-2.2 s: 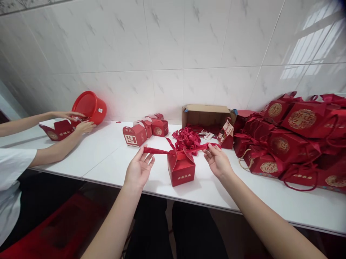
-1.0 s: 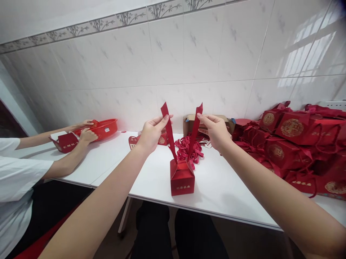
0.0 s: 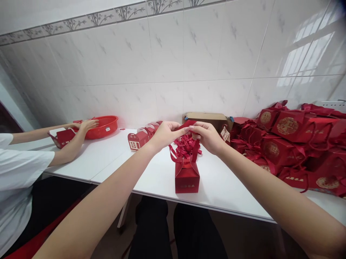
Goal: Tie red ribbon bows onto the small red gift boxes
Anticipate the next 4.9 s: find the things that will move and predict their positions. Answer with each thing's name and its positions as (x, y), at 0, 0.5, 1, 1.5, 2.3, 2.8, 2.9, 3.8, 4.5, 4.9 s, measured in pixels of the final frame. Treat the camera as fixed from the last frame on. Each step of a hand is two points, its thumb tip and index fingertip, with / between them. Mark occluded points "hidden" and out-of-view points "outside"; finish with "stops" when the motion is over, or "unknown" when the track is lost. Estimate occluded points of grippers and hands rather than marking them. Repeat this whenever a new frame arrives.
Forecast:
red satin ribbon: (185, 129) (183, 135) (182, 144) (187, 148) (187, 164) (184, 163) (183, 164) (188, 165) (189, 157) (186, 161)
left hand: (191, 131)/(183, 137) (182, 136)/(183, 139) (187, 135)/(184, 143) (178, 144)/(179, 144) (173, 167)/(173, 163) (182, 167)/(181, 162) (182, 167)/(179, 160) (181, 167)/(173, 164) (189, 158)/(186, 155) (180, 160)/(174, 161)
right hand: (189, 128)/(189, 133) (192, 132)/(190, 137) (189, 147)/(191, 150) (201, 142)/(199, 143) (202, 165)/(199, 153) (190, 172)/(185, 157) (190, 169)/(184, 160) (203, 160)/(208, 167) (193, 162)/(191, 162) (190, 160)/(187, 163)

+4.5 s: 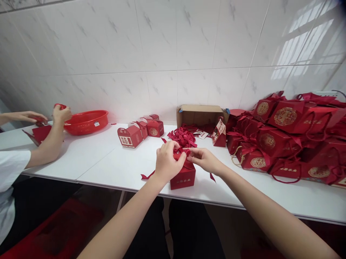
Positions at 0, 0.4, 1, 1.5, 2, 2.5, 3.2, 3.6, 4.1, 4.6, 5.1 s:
red satin ribbon: (183, 153) (180, 157) (177, 153) (178, 158) (177, 161) (178, 161) (180, 159) (181, 160) (181, 162) (179, 164) (176, 164)
left hand: (182, 153)/(179, 151) (174, 156)/(167, 157) (178, 141)/(171, 151) (179, 156)/(177, 158) (175, 162)/(175, 161) (173, 161)/(173, 163) (179, 157)/(174, 154) (179, 162)/(179, 161) (176, 162)/(179, 162) (175, 164)/(180, 166) (172, 162)/(175, 163)
right hand: (187, 158)/(185, 158) (184, 156)/(180, 160) (180, 160)/(179, 164) (179, 157)/(181, 164) (179, 160)/(179, 159) (182, 160)/(179, 160) (181, 159)/(180, 160) (181, 160)/(179, 161) (192, 164)/(189, 159) (180, 158)/(180, 155) (187, 166)/(174, 164)

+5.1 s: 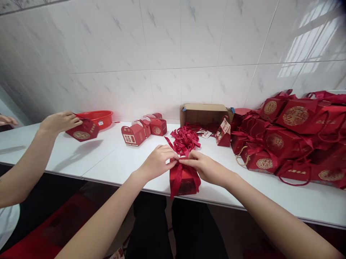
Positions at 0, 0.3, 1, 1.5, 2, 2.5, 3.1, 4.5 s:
red satin ribbon: (180, 163) (181, 165) (185, 165) (187, 165) (188, 163) (189, 163) (190, 165) hidden
left hand: (176, 160)/(179, 162) (175, 158)/(176, 161) (184, 161)/(180, 163) (188, 161)/(178, 165) (188, 163)/(178, 167) (189, 163)/(183, 166) (187, 163)/(183, 157) (175, 173)/(173, 168)
right hand: (191, 165)/(177, 163) (190, 169)/(178, 171) (193, 167)/(181, 171) (190, 161)/(191, 157) (193, 158)/(195, 154) (196, 158)/(198, 153) (202, 181)/(194, 155) outside

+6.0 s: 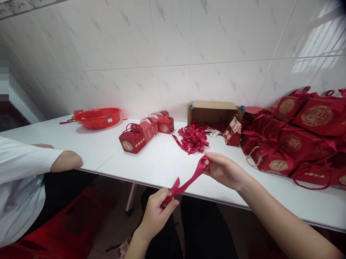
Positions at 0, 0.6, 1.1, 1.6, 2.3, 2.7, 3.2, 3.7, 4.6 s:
red gift box with cord handles: (133, 140) (133, 140) (136, 140) (144, 150) (191, 177) (191, 178) (191, 178) (191, 178) (193, 177)
red satin ribbon: (189, 181) (189, 190) (197, 190) (200, 192) (217, 186) (216, 184) (215, 184) (215, 184) (207, 162)
left hand: (176, 199)/(172, 208) (168, 240)/(169, 248) (135, 134)/(130, 132) (139, 145)/(139, 143) (190, 178)/(192, 161) (189, 165)/(195, 161) (191, 159)/(194, 162) (192, 160)/(195, 162) (180, 152)/(179, 149)
right hand: (205, 153)/(206, 163) (208, 144)/(208, 142) (204, 151)/(206, 150) (206, 150)/(206, 150) (205, 158)/(214, 168) (200, 161)/(210, 167) (200, 161)/(208, 164) (199, 159)/(208, 163) (206, 121)/(204, 127)

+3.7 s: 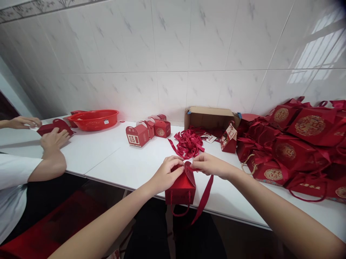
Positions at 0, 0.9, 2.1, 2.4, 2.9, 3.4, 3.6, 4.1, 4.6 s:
red satin ribbon: (205, 194) (195, 170) (195, 184) (194, 183) (183, 173) (187, 171) (183, 168) (183, 171) (185, 168)
left hand: (184, 167)/(187, 169) (171, 159)/(170, 155) (163, 172)/(158, 171) (165, 162)/(165, 169) (144, 177)/(143, 176) (165, 172)/(161, 182) (162, 172)/(152, 180) (156, 183)/(156, 185) (164, 185)/(159, 172)
right hand: (190, 167)/(200, 171) (196, 127)/(195, 134) (170, 165)/(173, 171) (169, 163)/(170, 169) (197, 171)/(196, 172) (201, 171)/(202, 178) (205, 166)/(212, 175) (212, 174)/(213, 180) (204, 172)/(198, 176)

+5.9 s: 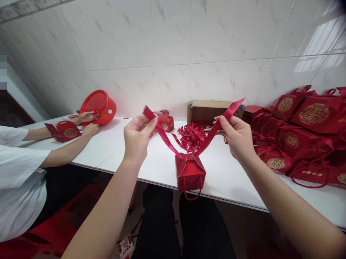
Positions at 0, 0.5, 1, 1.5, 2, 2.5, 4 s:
red satin ribbon: (188, 156) (197, 145) (198, 145) (188, 134) (184, 140) (187, 157) (190, 162)
left hand: (157, 118)/(153, 119) (173, 103)/(172, 108) (176, 101)/(178, 108) (189, 130)/(185, 128) (185, 132)/(183, 131) (142, 153)/(141, 150) (187, 164)/(183, 159)
right hand: (220, 118)/(216, 117) (210, 104)/(201, 109) (202, 111)/(196, 110) (194, 126)/(187, 129) (195, 139)/(185, 138) (232, 153)/(231, 156) (198, 162)/(207, 169)

